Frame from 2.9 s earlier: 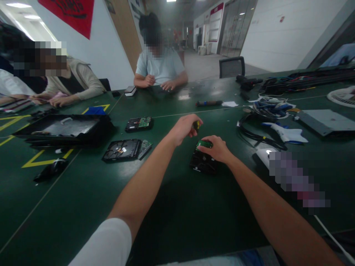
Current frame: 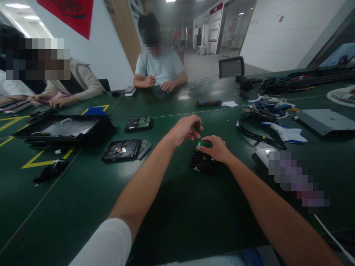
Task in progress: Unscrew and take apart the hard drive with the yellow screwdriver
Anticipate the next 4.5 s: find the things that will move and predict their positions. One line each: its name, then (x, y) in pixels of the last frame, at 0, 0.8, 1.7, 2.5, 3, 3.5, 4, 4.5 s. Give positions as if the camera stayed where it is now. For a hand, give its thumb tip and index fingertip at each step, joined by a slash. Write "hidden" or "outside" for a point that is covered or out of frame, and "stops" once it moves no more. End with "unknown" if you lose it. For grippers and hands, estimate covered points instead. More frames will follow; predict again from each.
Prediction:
yellow and black screwdriver: (197, 127) (197, 126) (195, 126) (197, 125) (197, 123) (199, 122) (212, 127) (230, 129)
black hard drive: (204, 159) (204, 159) (204, 159) (204, 159) (204, 159) (204, 159) (204, 159) (211, 159)
green circuit board: (205, 145) (205, 145) (205, 145) (205, 145) (205, 145) (205, 145) (205, 145) (213, 149)
left hand: (200, 117)/(202, 123) (200, 117)/(202, 122) (197, 117)/(200, 122) (200, 116)/(203, 121) (198, 114)/(201, 119) (198, 112)/(204, 118) (207, 118)/(210, 122) (222, 158)/(201, 134)
right hand: (198, 146)/(201, 140) (198, 146)/(201, 140) (198, 146)/(201, 141) (198, 145)/(201, 140) (199, 142)/(201, 141) (221, 128)/(215, 130) (217, 130)/(214, 123) (227, 132)/(230, 122)

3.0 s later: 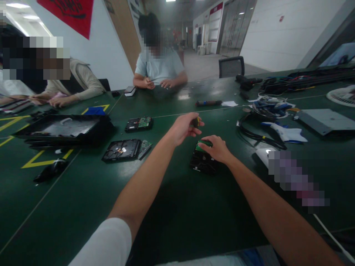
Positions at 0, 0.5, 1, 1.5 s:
yellow and black screwdriver: (197, 123) (199, 122) (212, 127) (230, 129)
black hard drive: (204, 159) (204, 159) (204, 159) (211, 158)
green circuit board: (204, 146) (204, 146) (204, 146) (213, 149)
left hand: (198, 113)/(201, 119) (197, 112)/(204, 118) (207, 118)/(209, 121) (222, 157)/(201, 133)
right hand: (199, 142)/(201, 140) (221, 127)/(215, 130) (217, 130)/(214, 123) (227, 132)/(230, 122)

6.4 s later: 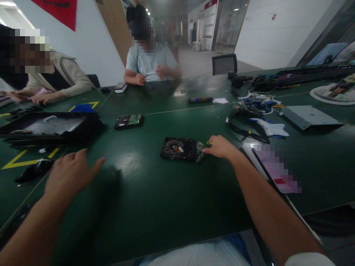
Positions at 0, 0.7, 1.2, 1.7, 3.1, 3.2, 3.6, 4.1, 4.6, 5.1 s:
yellow and black screwdriver: (211, 143) (217, 140) (218, 140) (224, 132) (210, 145) (210, 145) (210, 140) (203, 137) (204, 136) (202, 139)
black hard drive: (179, 149) (180, 145) (180, 146) (179, 146) (177, 144) stops
green circuit board with chips: (201, 151) (207, 144) (209, 144) (210, 132) (195, 146) (195, 146) (193, 145) (189, 145) stops
left hand: (103, 156)/(88, 152) (196, 154)/(188, 139) (193, 159)/(188, 139) (187, 154)/(181, 163) (188, 160)/(190, 149) (189, 161)/(190, 149) (187, 158)/(190, 148) (185, 157)/(184, 148) stops
right hand: (203, 149)/(209, 144) (206, 146)/(215, 140) (210, 145)/(215, 138) (215, 130)/(215, 127) (199, 149)/(205, 141) (199, 150)/(205, 142) (201, 142)/(204, 137) (195, 140)/(194, 135) (195, 138)/(197, 134) (194, 139)/(194, 135)

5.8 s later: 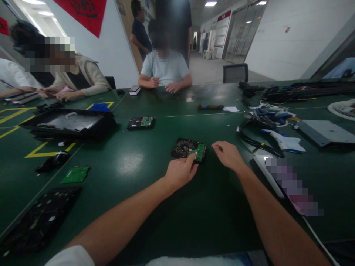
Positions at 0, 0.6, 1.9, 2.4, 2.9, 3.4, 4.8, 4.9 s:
yellow and black screwdriver: (220, 149) (216, 150) (220, 151) (215, 154) (209, 156) (209, 157) (209, 154) (210, 154)
left hand: (196, 164)/(195, 155) (196, 165)/(198, 156) (199, 166)/(201, 160) (199, 165)/(200, 161) (197, 160)/(199, 158) (194, 157)/(195, 157) (188, 152)/(188, 154) (187, 153)/(188, 155)
right hand: (215, 146)/(211, 147) (212, 149)/(211, 151) (215, 150)/(214, 150) (214, 148)/(213, 149) (199, 156)/(200, 160) (197, 157)/(199, 158) (201, 154)/(200, 146) (201, 154)/(200, 146)

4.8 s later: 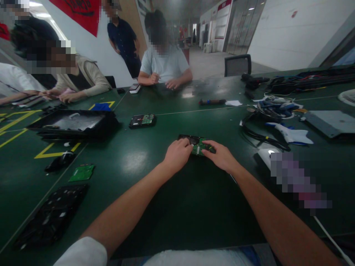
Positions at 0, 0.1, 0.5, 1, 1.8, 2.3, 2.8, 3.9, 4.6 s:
yellow and black screwdriver: (212, 149) (212, 149) (213, 149) (209, 141) (187, 123) (186, 122) (186, 123) stops
left hand: (190, 148)/(190, 150) (189, 149)/(190, 151) (189, 150)/(190, 152) (210, 155)/(204, 136) (188, 128)/(192, 111) (187, 128)/(191, 113) stops
right hand: (203, 149)/(202, 142) (203, 149)/(202, 142) (204, 149)/(202, 141) (205, 135)/(206, 130) (195, 149)/(198, 138) (194, 154)/(195, 144) stops

